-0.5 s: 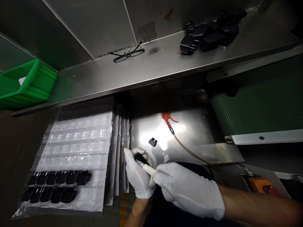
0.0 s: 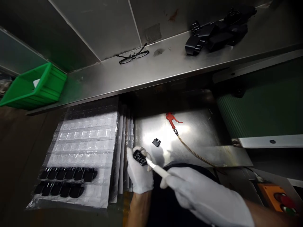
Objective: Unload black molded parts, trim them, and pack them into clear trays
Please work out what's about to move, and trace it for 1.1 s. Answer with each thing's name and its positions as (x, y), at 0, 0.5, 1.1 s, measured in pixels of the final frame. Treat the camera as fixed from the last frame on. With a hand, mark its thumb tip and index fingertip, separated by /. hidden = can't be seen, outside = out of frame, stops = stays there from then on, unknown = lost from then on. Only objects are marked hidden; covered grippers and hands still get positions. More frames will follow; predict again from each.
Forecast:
slim metal utility knife: (158, 169) (164, 152) (166, 146)
black molded part: (140, 158) (140, 168) (133, 167)
left hand: (132, 147)/(142, 151) (130, 155)/(141, 155) (131, 168)/(128, 163)

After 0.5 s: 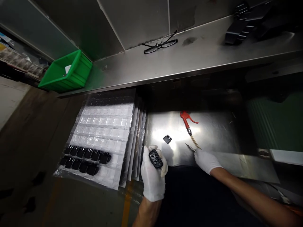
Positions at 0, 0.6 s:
slim metal utility knife: (189, 147) (183, 143)
black molded part: (156, 159) (147, 157)
left hand: (146, 145)/(157, 147) (146, 158)/(142, 153)

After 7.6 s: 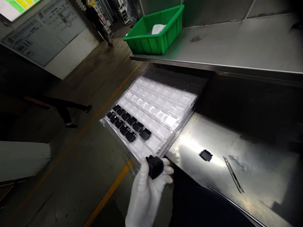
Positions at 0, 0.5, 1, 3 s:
red air blow gun: hidden outside (284, 190) outside
black molded part: (155, 166) hidden hidden (182, 153)
black molded part: (205, 155) (205, 155) (205, 155) (230, 165)

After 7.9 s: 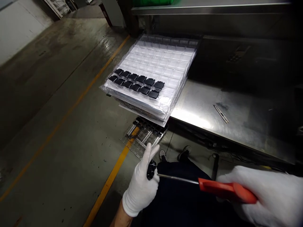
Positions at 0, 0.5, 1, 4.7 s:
black molded part: (151, 170) (151, 169) (147, 171) (139, 126)
left hand: (154, 170)/(148, 144) (153, 170)/(148, 144) (151, 170)/(144, 146) (140, 127)/(138, 126)

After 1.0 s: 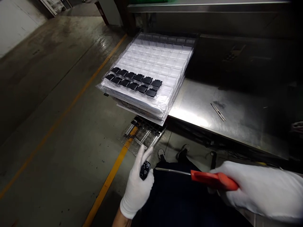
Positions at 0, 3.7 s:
black molded part: (145, 170) (137, 126)
left hand: (150, 169)/(142, 145) (139, 127)/(136, 125)

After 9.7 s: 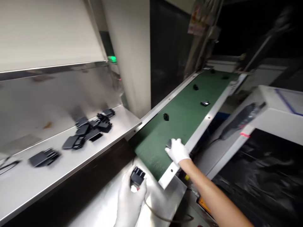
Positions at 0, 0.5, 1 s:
black molded part: (137, 177) (134, 187) (126, 182)
black molded part: (168, 151) (165, 155) (156, 172)
left hand: (142, 179)/(135, 168) (146, 187)/(134, 172) (134, 182)/(128, 170)

